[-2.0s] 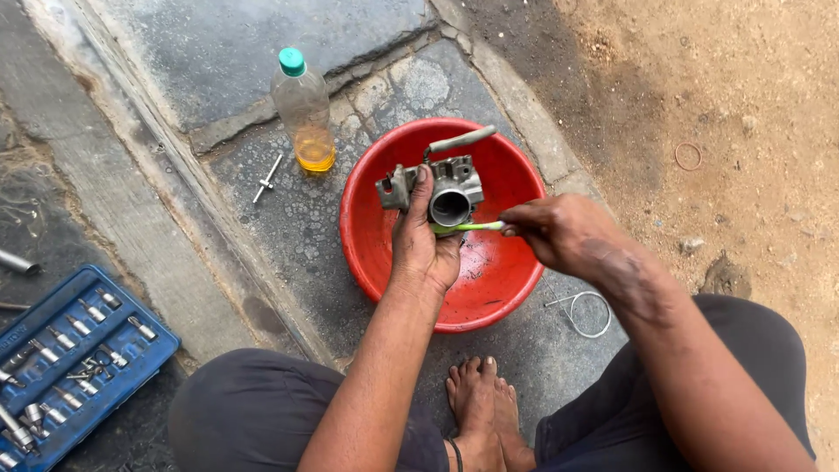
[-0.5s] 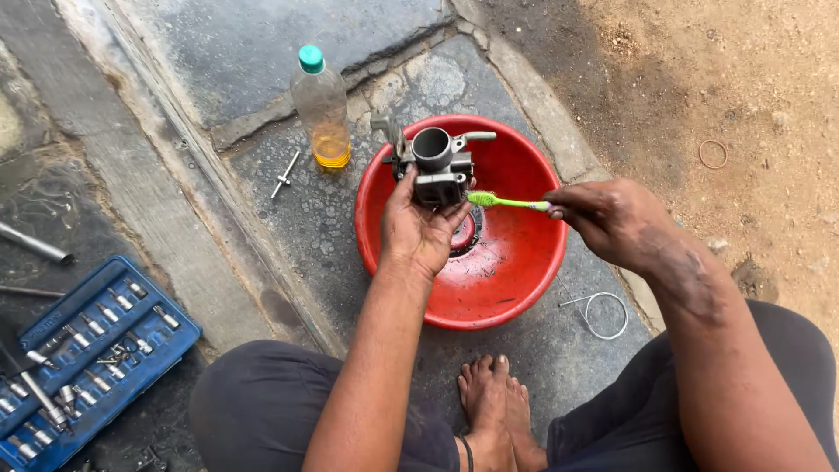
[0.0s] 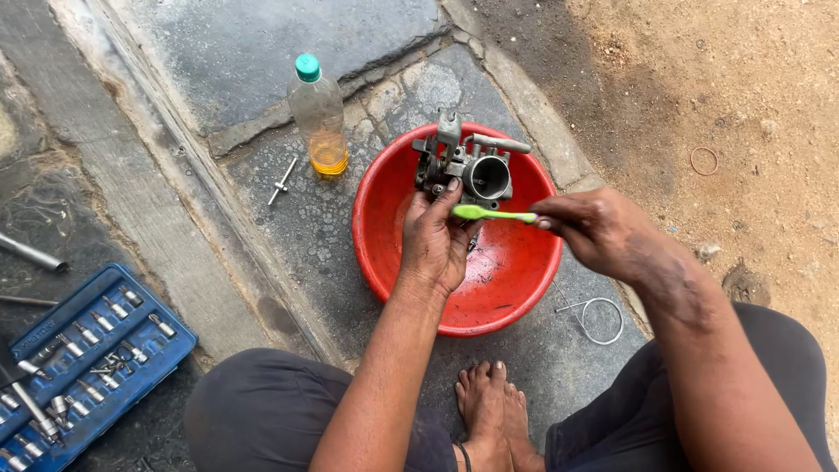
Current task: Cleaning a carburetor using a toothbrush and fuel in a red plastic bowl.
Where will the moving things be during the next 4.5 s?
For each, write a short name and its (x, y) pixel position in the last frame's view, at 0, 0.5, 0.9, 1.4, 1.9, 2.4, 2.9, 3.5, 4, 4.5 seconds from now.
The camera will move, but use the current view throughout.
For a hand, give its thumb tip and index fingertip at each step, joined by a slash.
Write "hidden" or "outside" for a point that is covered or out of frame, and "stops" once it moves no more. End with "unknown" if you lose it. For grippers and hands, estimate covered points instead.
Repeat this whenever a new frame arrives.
metal carburetor: (465, 168) (434, 162) (462, 165) (481, 177) (481, 190) (439, 171) (427, 190) (469, 200) (469, 207) (464, 205)
green toothbrush: (506, 215) (549, 195) (504, 209) (494, 209) (485, 216) (547, 187) (456, 223) (545, 196) (529, 214) (529, 211)
left hand: (451, 182)/(451, 173) (456, 187)/(440, 160) (503, 212)/(464, 174) (499, 218)/(447, 152) (490, 226)/(454, 161) (446, 211)/(414, 154) (423, 214)/(403, 177) (488, 236)/(461, 170) (485, 240)/(464, 181) (478, 234)/(457, 181)
right hand: (546, 224)/(535, 212) (573, 216)/(559, 206) (545, 218)/(532, 206) (542, 219)/(531, 205) (534, 224)/(525, 209) (577, 204)/(561, 192) (473, 232)/(453, 219) (572, 201)/(559, 194) (559, 216)/(549, 209) (547, 215)/(539, 213)

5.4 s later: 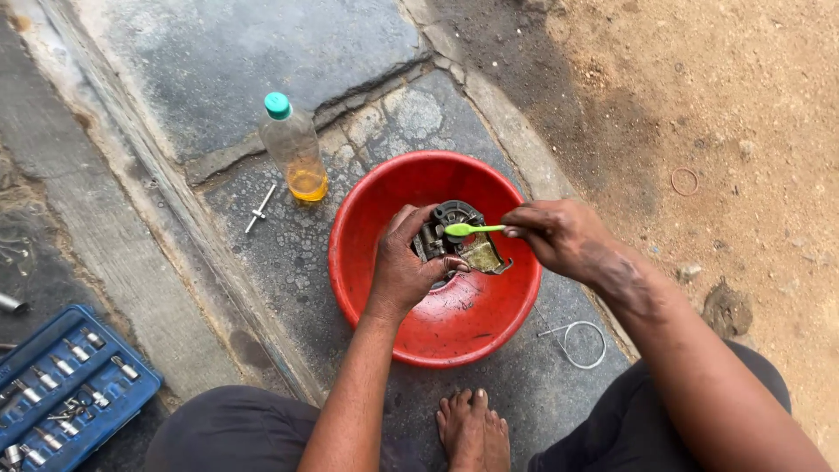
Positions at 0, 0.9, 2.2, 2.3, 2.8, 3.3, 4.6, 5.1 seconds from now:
metal carburetor: (455, 239) (455, 237) (464, 253) (473, 257) (467, 244) (462, 236) (460, 239) (453, 224)
green toothbrush: (489, 228) (496, 222) (515, 228) (502, 237) (517, 226) (491, 223) (495, 227) (468, 236)
left hand: (473, 273)/(444, 211) (476, 271)/(447, 214) (483, 291)/(468, 228) (484, 292)/(469, 229) (487, 273)/(458, 217) (486, 263)/(447, 212) (482, 262)/(444, 212) (485, 264)/(429, 195)
right hand: (516, 232)/(506, 225) (514, 230)/(505, 225) (540, 231)/(530, 223) (534, 232)/(522, 223) (547, 230)/(534, 220) (516, 230)/(508, 218) (514, 236)/(522, 235) (503, 247)/(506, 237)

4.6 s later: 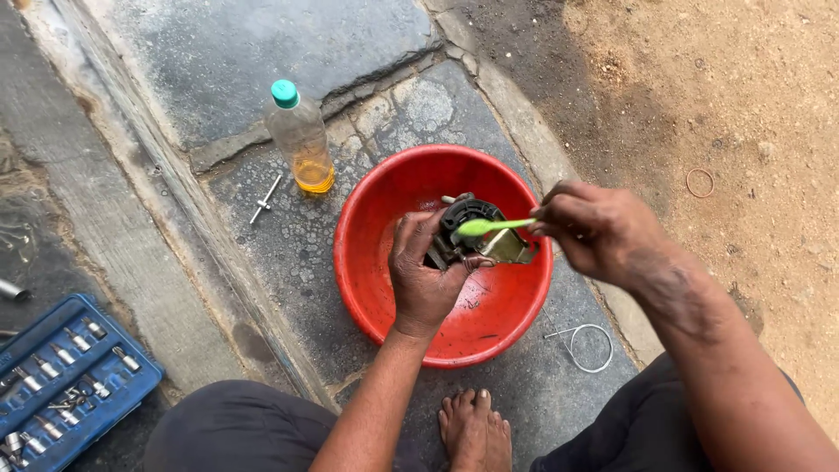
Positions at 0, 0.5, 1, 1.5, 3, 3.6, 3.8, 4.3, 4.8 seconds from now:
metal carburetor: (472, 236) (464, 220) (464, 211) (469, 218) (473, 250) (476, 274) (474, 271) (439, 236) (450, 236)
green toothbrush: (509, 224) (484, 228) (491, 219) (517, 224) (519, 237) (508, 252) (531, 251) (514, 256) (488, 264)
left hand: (494, 260)/(456, 208) (496, 262)/(440, 190) (493, 249)/(437, 192) (505, 257)/(436, 197) (420, 248)/(471, 213) (438, 254)/(496, 239) (440, 255)/(493, 239) (401, 224)/(449, 213) (409, 224)/(452, 217)
right hand: (528, 235)/(536, 233) (516, 245)/(519, 235) (511, 258)/(511, 251) (527, 268)/(533, 264) (556, 269)/(556, 259) (562, 274)/(563, 270) (567, 272)/(571, 275) (548, 284)/(547, 272) (537, 282)/(531, 281)

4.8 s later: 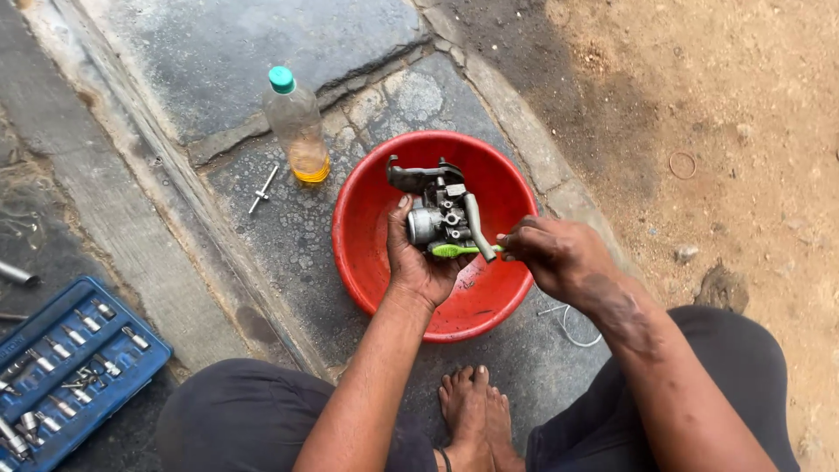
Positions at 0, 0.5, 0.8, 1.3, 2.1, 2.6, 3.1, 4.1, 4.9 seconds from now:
metal carburetor: (438, 211) (430, 220) (388, 215) (408, 222) (449, 220) (437, 214) (432, 211) (428, 199) (428, 210)
green toothbrush: (476, 249) (492, 248) (463, 258) (437, 264) stops
plastic fuel bottle with teal cap: (298, 128) (298, 128) (298, 128) (298, 128) (314, 109) (529, 69) (535, 94) (561, 123) (584, 113)
left hand: (399, 199)/(440, 194) (396, 207)/(433, 203) (361, 209)/(386, 202) (392, 210)/(419, 212) (445, 212)/(442, 214) (442, 214)/(430, 198) (427, 218)/(417, 196) (427, 212)/(410, 184) (396, 201)/(433, 192)
right hand: (521, 250)/(516, 248) (527, 250)/(523, 240) (485, 267)/(470, 257) (412, 174)/(397, 147) (371, 128)/(333, 79) (479, 172)/(502, 95) (483, 189)/(510, 113) (491, 209)/(509, 143) (495, 209)/(520, 135)

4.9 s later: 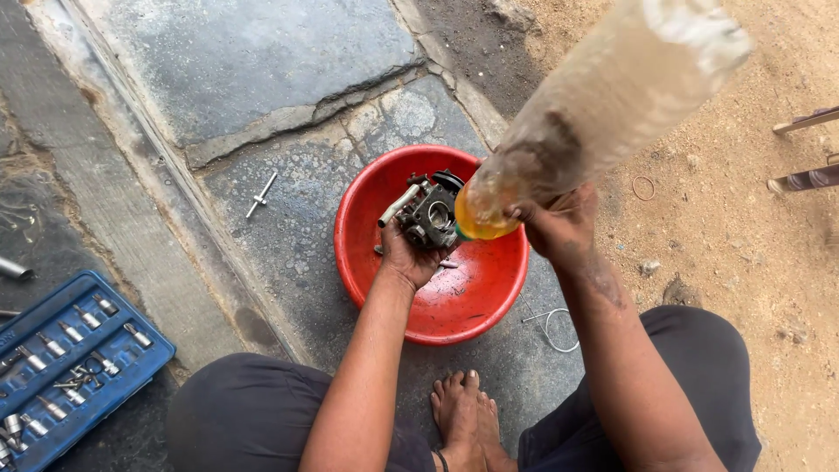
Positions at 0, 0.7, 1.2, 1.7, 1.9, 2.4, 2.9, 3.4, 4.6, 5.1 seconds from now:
metal carburetor: (431, 212) (433, 214) (436, 207) (436, 192) (440, 192) (441, 196) (444, 197) (456, 204) hidden (416, 212)
plastic fuel bottle with teal cap: (596, 115) (614, 133) (628, 139) (647, 122) (658, 118) (650, 125) (626, 116) (607, 89) (296, 149) (296, 149)
left hand: (400, 202)/(436, 195) (410, 209)/(455, 213) (418, 204)/(448, 206) (427, 192)/(439, 189) (435, 192)/(439, 189) (436, 191)/(439, 197) (454, 225)/(427, 197) (434, 219)/(439, 188) (462, 230)/(433, 206) (410, 220)/(402, 213)
right hand: (512, 203)/(536, 135) (530, 207)/(556, 149) (527, 222)/(554, 151) (535, 198)/(568, 132) (555, 179)/(595, 122) (548, 185)/(589, 122) (523, 183)/(551, 131) (540, 158)/(580, 96) (312, 148)/(311, 135) (523, 84)/(514, 84)

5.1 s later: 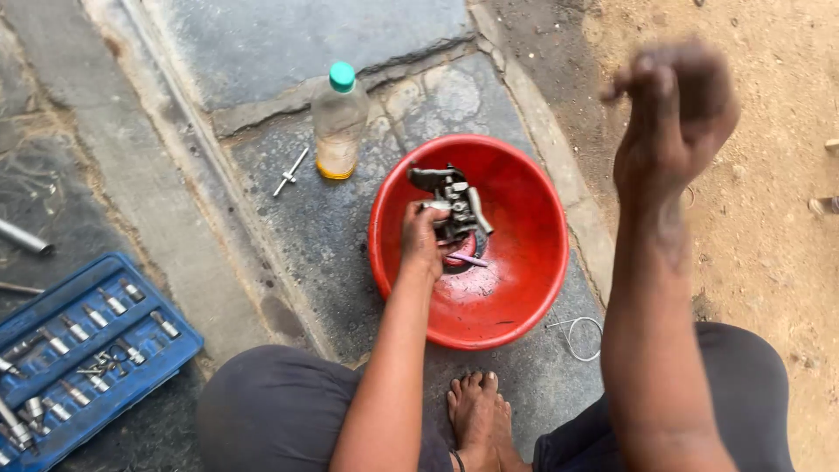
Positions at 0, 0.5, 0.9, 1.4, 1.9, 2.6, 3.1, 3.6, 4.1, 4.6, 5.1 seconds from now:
metal carburetor: (452, 203) (427, 196) (435, 189) (444, 198) (460, 187) (479, 191) (456, 186) (463, 193) (470, 199) (482, 211) (489, 216)
green toothbrush: (463, 258) (463, 258) (453, 250) (490, 221) (547, 210) (536, 215) (503, 210) (499, 203) (525, 239) (530, 221) (520, 229)
left hand: (446, 211)/(436, 202) (393, 186)/(442, 188) (405, 178)/(459, 184) (408, 183)/(446, 177) (456, 197)/(447, 173) (482, 194)/(466, 177) (456, 183)/(443, 173) (484, 223)/(439, 190) (493, 228)/(452, 179) (476, 231)/(466, 192) (480, 231)/(473, 200)
right hand: (617, 89)/(607, 89) (470, 247)/(472, 228) (465, 264)/(466, 241) (538, 246)/(512, 226) (592, 242)/(578, 233) (586, 237)/(570, 218) (556, 244)/(536, 212) (535, 250)/(522, 214) (572, 262)/(555, 245) (573, 240)/(551, 223) (566, 250)/(543, 240)

